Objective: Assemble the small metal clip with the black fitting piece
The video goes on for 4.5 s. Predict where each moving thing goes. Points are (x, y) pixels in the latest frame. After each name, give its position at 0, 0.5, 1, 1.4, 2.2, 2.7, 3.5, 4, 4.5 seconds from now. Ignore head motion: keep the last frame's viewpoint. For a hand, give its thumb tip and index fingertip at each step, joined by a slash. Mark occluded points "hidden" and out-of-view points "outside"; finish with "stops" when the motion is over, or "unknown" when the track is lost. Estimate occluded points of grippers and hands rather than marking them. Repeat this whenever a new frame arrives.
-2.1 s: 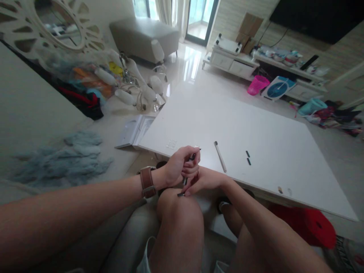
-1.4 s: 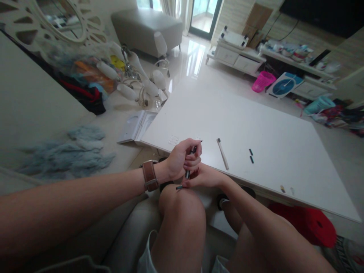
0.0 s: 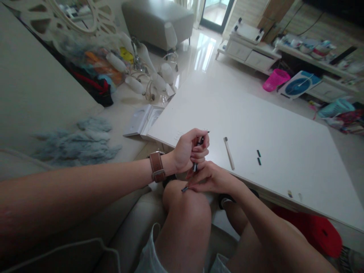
black and green razor cartridge: (185, 190) (186, 187) (187, 183) (187, 182) (187, 182) (189, 180) (191, 181) (188, 188) (188, 186)
right hand: (190, 188)/(184, 188) (192, 188)/(187, 188) (192, 186)/(187, 186) (192, 183)/(188, 183) (191, 183)/(188, 184) (193, 181)/(189, 182) (196, 183)/(193, 184) (194, 188)/(193, 190) (194, 188)/(193, 189)

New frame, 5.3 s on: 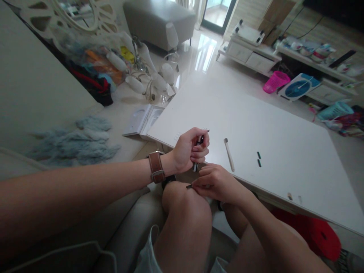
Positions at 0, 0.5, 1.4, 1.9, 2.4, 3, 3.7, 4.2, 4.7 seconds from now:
black and green razor cartridge: (189, 187) (187, 188) (186, 190) (186, 184) (184, 194) (185, 184) (185, 187) stops
right hand: (195, 188)/(195, 191) (191, 189)/(191, 191) (192, 187)/(189, 192) (191, 184)/(188, 186) (189, 191)/(187, 194) (190, 183)/(188, 183) (189, 186)/(188, 188) stops

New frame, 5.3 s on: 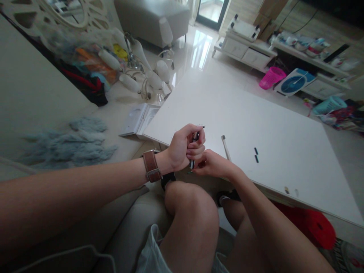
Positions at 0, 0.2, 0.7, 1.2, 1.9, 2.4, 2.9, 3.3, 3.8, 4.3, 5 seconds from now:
metal and black razor handle: (194, 146) (194, 146) (194, 147) (193, 146) (193, 146) (188, 135) (199, 144) (198, 144) (200, 151) (198, 149) (197, 140)
black and green razor cartridge: (192, 171) (189, 176) (188, 179) (187, 183) (191, 172) (210, 151) (219, 146) (217, 147) (222, 144) (220, 145) (216, 147)
left hand: (205, 128)/(199, 140) (205, 128)/(198, 140) (204, 129)/(198, 141) (204, 128)/(198, 140) (205, 126)/(198, 138) (206, 125)/(202, 129) (222, 151)/(217, 150) (219, 148)/(214, 153) (212, 162)/(207, 166) (209, 156)/(213, 155) (218, 145)/(213, 151)
right hand: (196, 172)/(198, 176) (194, 177)/(194, 180) (191, 179)/(189, 181) (192, 180)/(192, 181) (194, 173)/(196, 175) (212, 150)/(218, 157) (221, 146)/(224, 153) (219, 146)/(222, 152) (224, 144)/(227, 151) (222, 144)/(225, 151) (218, 146)/(222, 153)

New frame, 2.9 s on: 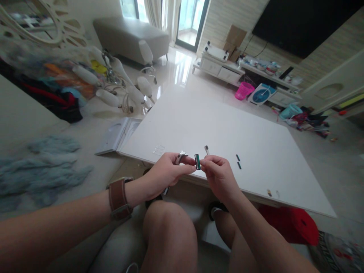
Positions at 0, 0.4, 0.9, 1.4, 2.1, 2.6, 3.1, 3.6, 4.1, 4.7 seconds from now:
metal and black razor handle: (177, 162) (176, 162) (180, 169) (178, 166) (175, 158) (176, 159) (175, 160) (172, 154) (168, 153) (167, 154)
black and green razor cartridge: (197, 162) (196, 162) (200, 159) (199, 160) (194, 163) (198, 160) (194, 164) (193, 166) (188, 176) (167, 233)
left hand: (199, 168)/(196, 166) (196, 165)/(193, 169) (192, 178)/(187, 184) (189, 172)/(194, 171) (195, 161)/(193, 167) (192, 165)/(193, 166) (197, 162)/(192, 166) (190, 156)/(184, 163) (180, 159)/(184, 151) (179, 159)/(181, 152)
right hand: (199, 162)/(203, 168) (198, 161)/(202, 167) (202, 159)/(206, 166) (201, 159)/(205, 166) (196, 161)/(201, 168) (199, 158)/(204, 165) (196, 161)/(199, 167) (195, 164)/(198, 171) (190, 175)/(191, 180) (172, 235)/(175, 231)

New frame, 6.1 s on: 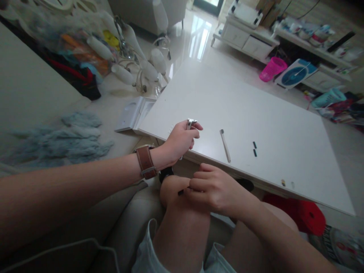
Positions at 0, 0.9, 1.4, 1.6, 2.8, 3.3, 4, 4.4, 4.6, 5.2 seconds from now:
metal and black razor handle: (187, 130) (187, 130) (192, 136) (198, 140) (197, 139) (198, 140) (198, 140) (198, 140) (198, 145) (197, 138)
black and green razor cartridge: (181, 192) (183, 190) (213, 152) (217, 146) (215, 144) (218, 143) (217, 143) (218, 143) (220, 142) (217, 143)
left hand: (200, 136)/(201, 129) (200, 136)/(202, 130) (201, 146)/(209, 140) (206, 155)/(214, 150) (217, 147)/(210, 153) (218, 152)/(214, 151) (220, 149)/(215, 150) (215, 149)/(212, 154) (210, 156)/(213, 153) (215, 147)/(211, 151)
right hand: (187, 195)/(191, 196) (190, 194)/(192, 194) (214, 150)/(216, 155) (220, 144)/(220, 149) (218, 142)/(217, 148) (220, 140)/(219, 146) (219, 141)/(219, 145) (220, 141)/(220, 146) (222, 140)/(223, 146) (219, 141)/(218, 145)

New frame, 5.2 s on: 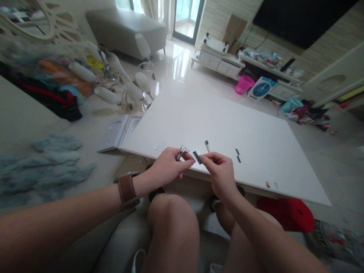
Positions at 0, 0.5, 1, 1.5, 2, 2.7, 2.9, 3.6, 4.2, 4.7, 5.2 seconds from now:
left hand: (196, 162)/(194, 165) (196, 163)/(194, 165) (193, 166)/(192, 168) (194, 163)/(193, 167) (191, 163)/(191, 167) (193, 162)/(191, 166) (192, 162)/(191, 166) (192, 168)/(193, 171) (192, 163)/(193, 166) (198, 157)/(193, 158) (195, 155)/(190, 156)

